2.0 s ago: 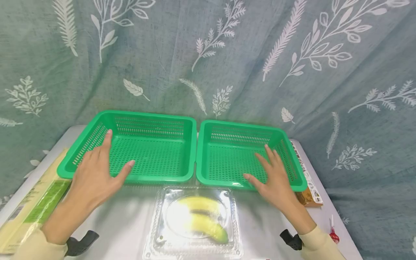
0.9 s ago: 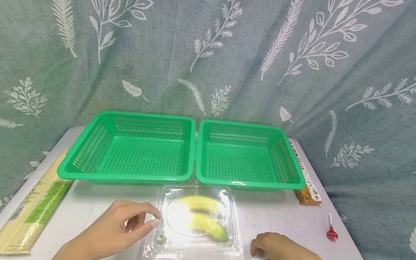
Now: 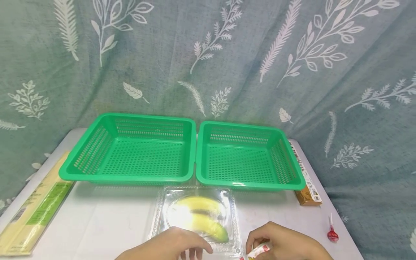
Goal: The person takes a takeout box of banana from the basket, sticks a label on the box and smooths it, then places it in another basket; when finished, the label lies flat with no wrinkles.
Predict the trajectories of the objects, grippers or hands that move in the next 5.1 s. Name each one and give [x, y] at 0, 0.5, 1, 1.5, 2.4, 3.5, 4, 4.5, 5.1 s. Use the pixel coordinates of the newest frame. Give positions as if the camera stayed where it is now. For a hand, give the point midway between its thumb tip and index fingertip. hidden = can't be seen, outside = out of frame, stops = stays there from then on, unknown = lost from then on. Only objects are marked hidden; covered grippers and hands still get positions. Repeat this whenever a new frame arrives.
strip of banana labels on backing paper: [256, 252] [235, 250] [217, 236] [220, 243] [214, 249] [216, 253] stops
left hand: [199, 256] [218, 256] [212, 236] [212, 244] [212, 242] [215, 249] stops
right hand: [245, 259] [238, 243] [220, 225] [220, 226] [213, 245] [215, 249] stops

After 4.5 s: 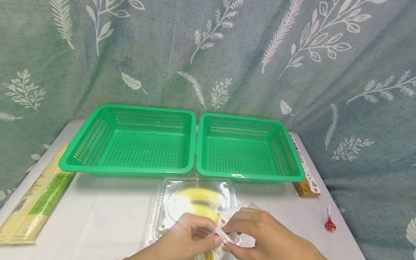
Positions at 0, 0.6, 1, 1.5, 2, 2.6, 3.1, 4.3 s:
left hand: [214, 240] [215, 242] [216, 240] [213, 238] [207, 230] [210, 233] [210, 233] [211, 238]
right hand: [216, 241] [216, 241] [217, 240] [217, 236] [216, 233] [217, 238] [217, 235] [219, 238]

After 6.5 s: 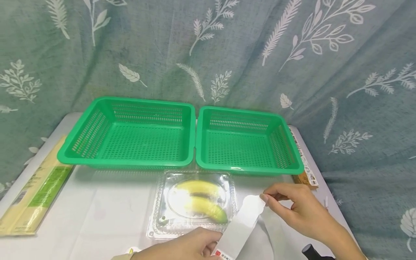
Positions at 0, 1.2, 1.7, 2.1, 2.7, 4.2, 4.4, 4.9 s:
strip of banana labels on backing paper: [231, 242] [223, 248] [222, 248] [225, 246] outside stops
banana label sticker: [254, 204] [226, 199] [219, 191] [210, 193] [203, 197] stops
left hand: outside [205, 195] [204, 193] [194, 189] [189, 190] [184, 193] stops
right hand: [256, 199] [221, 205] [209, 210] [221, 202] [246, 227] [204, 200] stops

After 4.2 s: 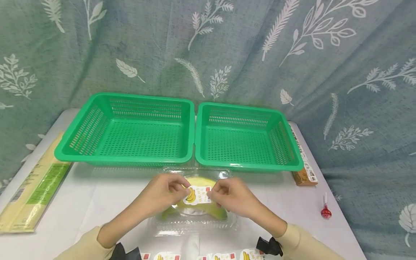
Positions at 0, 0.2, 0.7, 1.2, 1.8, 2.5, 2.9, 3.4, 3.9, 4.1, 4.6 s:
left hand: [183, 190] [183, 192] [185, 193] [183, 189] [183, 185] [183, 185] [182, 186] [183, 209] [148, 190] [142, 191] [147, 192]
right hand: [203, 197] [202, 198] [204, 198] [202, 199] [202, 198] [202, 198] [205, 197] [196, 208] [229, 189] stops

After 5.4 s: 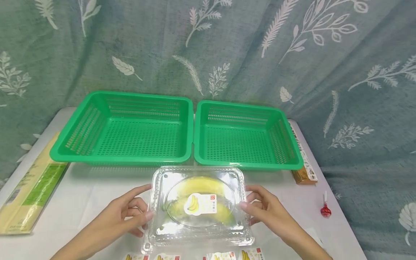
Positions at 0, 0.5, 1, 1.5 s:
clear plastic box of bananas: [198, 207] [232, 160] [248, 124] hidden
banana label sticker: [201, 204] [234, 155] [253, 118] hidden
left hand: [143, 196] [180, 147] [209, 111] unknown
right hand: [235, 195] [267, 150] [271, 119] unknown

